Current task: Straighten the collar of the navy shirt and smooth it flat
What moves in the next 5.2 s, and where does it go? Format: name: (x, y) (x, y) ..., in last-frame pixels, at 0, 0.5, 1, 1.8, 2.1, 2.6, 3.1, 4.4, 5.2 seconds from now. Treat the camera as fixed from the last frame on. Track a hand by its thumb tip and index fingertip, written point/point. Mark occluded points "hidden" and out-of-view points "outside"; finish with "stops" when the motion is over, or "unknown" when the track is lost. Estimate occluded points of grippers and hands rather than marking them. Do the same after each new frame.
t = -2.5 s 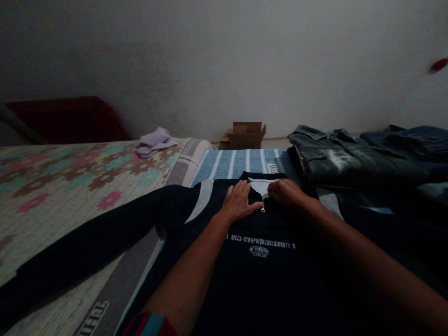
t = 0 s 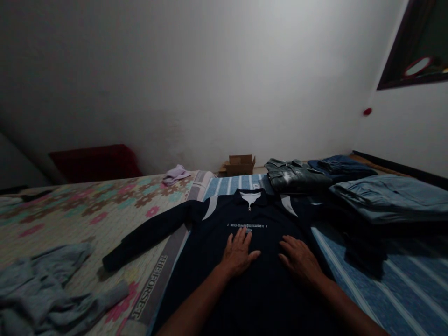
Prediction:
right hand: (282, 255)/(279, 244) (282, 255)/(279, 244) (282, 255)/(279, 245) (283, 256)/(280, 246) (283, 256)/(280, 246) (283, 256)/(280, 245) (284, 255)/(280, 245) (311, 239)/(316, 230) (321, 294)/(325, 270)

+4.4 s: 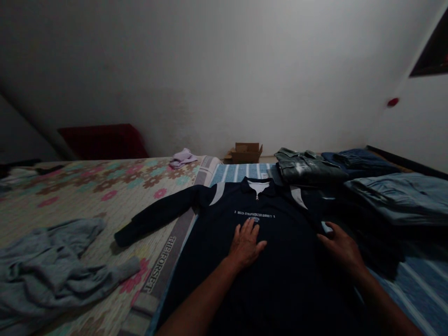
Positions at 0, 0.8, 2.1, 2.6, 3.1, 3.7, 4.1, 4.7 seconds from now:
right hand: (320, 232)/(324, 224) (328, 286)/(332, 263) (334, 300)/(322, 284) stops

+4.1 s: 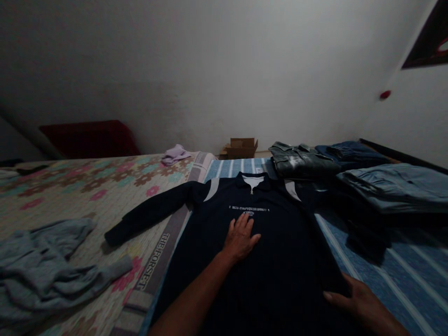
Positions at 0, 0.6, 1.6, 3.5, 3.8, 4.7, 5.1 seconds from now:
navy long-sleeved zip-collar shirt: (250, 240) (250, 240) (250, 240) (249, 241) (249, 241) (247, 241) (222, 237)
right hand: (325, 289)/(313, 273) (324, 289)/(314, 273) (324, 289)/(312, 273) (303, 206)/(311, 209) (302, 204)/(312, 205) (290, 178)/(288, 183) (214, 173)/(214, 180)

